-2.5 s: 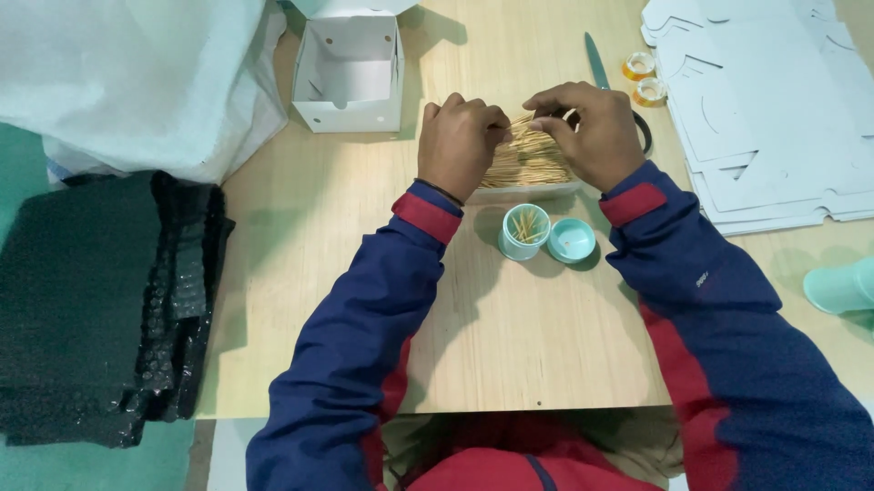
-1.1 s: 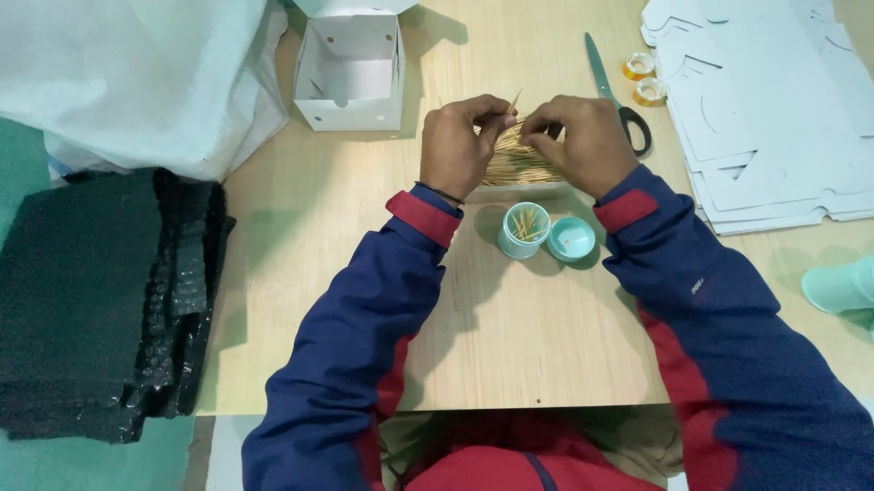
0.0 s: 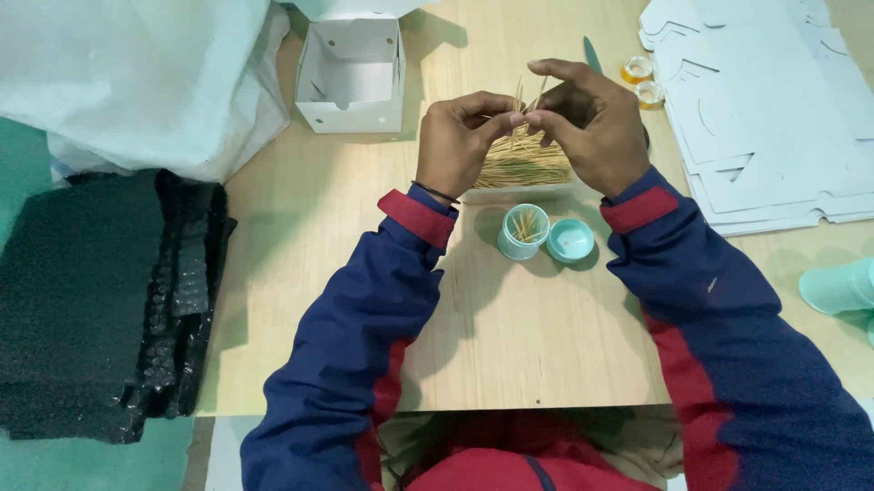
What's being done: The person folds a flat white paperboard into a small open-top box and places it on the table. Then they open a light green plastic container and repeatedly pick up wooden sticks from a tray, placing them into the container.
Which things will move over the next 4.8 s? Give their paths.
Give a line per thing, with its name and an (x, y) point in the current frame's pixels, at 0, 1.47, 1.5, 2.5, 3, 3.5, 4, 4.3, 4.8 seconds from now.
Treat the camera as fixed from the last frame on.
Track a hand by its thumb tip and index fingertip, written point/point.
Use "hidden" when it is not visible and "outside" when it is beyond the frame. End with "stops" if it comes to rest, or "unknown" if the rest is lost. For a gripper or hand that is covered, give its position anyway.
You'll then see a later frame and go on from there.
small bunch of wooden sticks: (524, 109) (531, 106) (531, 106) (535, 199) (530, 220) hidden hidden hidden hidden
left hand: (523, 117)/(520, 112) (529, 120)/(522, 63) (529, 120)/(522, 64) (530, 213)/(539, 185) (526, 212)/(535, 200) (509, 157)/(513, 146) (496, 164)/(497, 157) (496, 159)/(494, 161) (499, 151)/(502, 149)
right hand: (525, 116)/(530, 68) (532, 107)/(546, 85) (532, 108)/(546, 86) (542, 200)/(541, 190) (539, 207)/(536, 205) (557, 145)/(557, 140) (531, 158)/(528, 150) (532, 157)/(528, 152) (530, 136)/(530, 130)

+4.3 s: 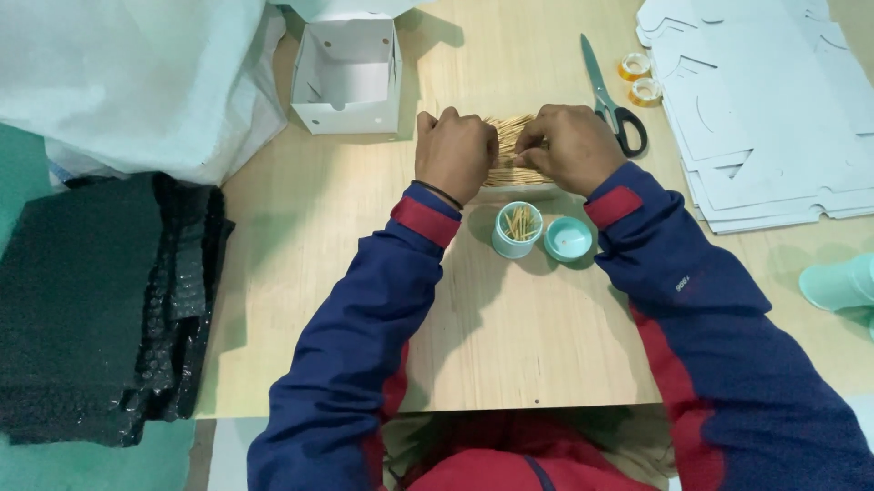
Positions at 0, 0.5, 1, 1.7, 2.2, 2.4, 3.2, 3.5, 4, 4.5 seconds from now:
small bunch of wooden sticks: hidden (516, 135) (516, 109) (522, 118) (519, 120) (518, 120) (520, 116) (524, 117) (528, 183) (524, 215)
left hand: (490, 157)/(488, 160) (493, 149)/(495, 148) (498, 121)/(505, 120) (512, 127)/(514, 127) (519, 131)/(513, 128) (521, 130)/(514, 127) (524, 128)/(523, 97) (526, 128)/(521, 87) (530, 190)/(535, 166) (520, 216)/(519, 200)
right hand: (526, 155)/(521, 150) (523, 134)/(523, 128) (525, 114)/(532, 99) (527, 107)/(529, 103) (522, 107)/(524, 97) (524, 109)/(524, 99) (523, 114)/(534, 86) (525, 115)/(538, 89) (535, 182)/(541, 165) (530, 204)/(530, 199)

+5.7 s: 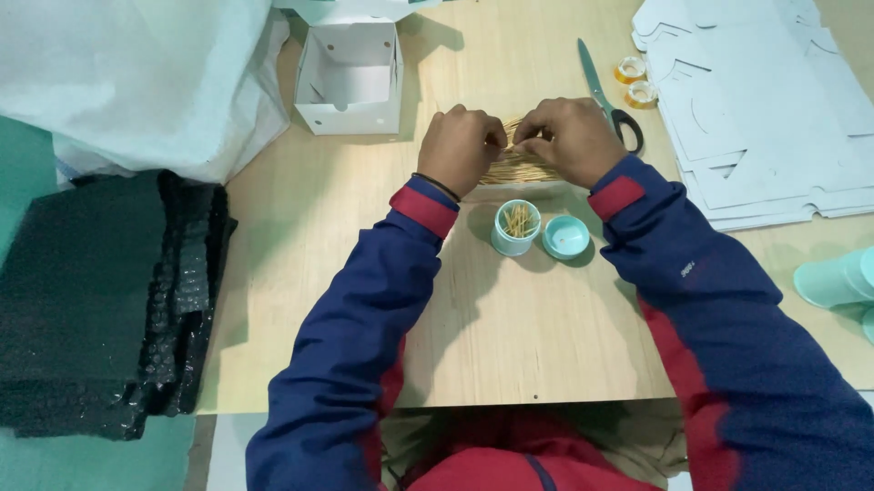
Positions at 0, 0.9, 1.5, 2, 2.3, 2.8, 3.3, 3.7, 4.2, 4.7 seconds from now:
small bunch of wooden sticks: hidden hidden (510, 139) (505, 120) (511, 118) (512, 120) (497, 119) (488, 111) (511, 112) (514, 106)
left hand: (490, 145)/(499, 149) (493, 152)/(497, 149) (494, 136)/(501, 142) (488, 127)/(491, 121) (504, 123)/(500, 120) (514, 117)/(511, 118) (499, 113)/(502, 114) (485, 102)/(493, 96) (511, 112)/(503, 75) (518, 107)/(503, 86)
right hand: (519, 144)/(517, 139) (522, 146)/(520, 142) (518, 136)/(520, 135) (523, 124)/(528, 125) (519, 121)/(527, 123) (508, 129)/(513, 126) (515, 159)/(512, 155) (517, 134)/(524, 134) (511, 128)/(516, 74) (506, 122)/(514, 70)

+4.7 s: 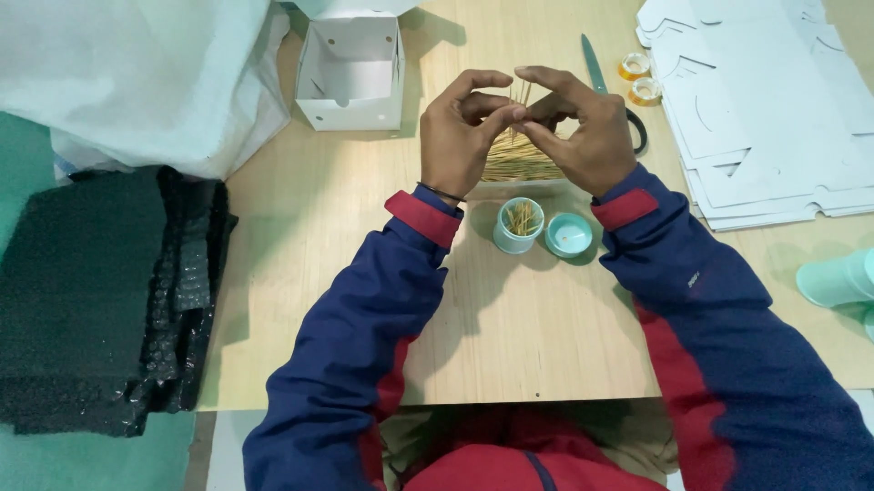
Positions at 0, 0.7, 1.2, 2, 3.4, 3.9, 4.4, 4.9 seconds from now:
small bunch of wooden sticks: (520, 106) (531, 176) (528, 208) hidden hidden hidden hidden hidden
small bunch of wooden sticks: hidden hidden hidden hidden hidden (518, 131) (522, 121) (524, 113)
left hand: (524, 107)/(509, 86) (532, 173)/(531, 147) (529, 198)/(528, 190) (512, 176)/(516, 170) (488, 138)/(503, 148) (499, 130)/(504, 138) (508, 129)/(508, 129) (522, 125)/(515, 118)
right hand: (512, 123)/(521, 69) (535, 182)/(535, 140) (533, 199)/(527, 192) (557, 158)/(550, 150) (527, 127)/(534, 129) (530, 126)/(534, 128) (532, 117)/(531, 111) (525, 112)/(539, 89)

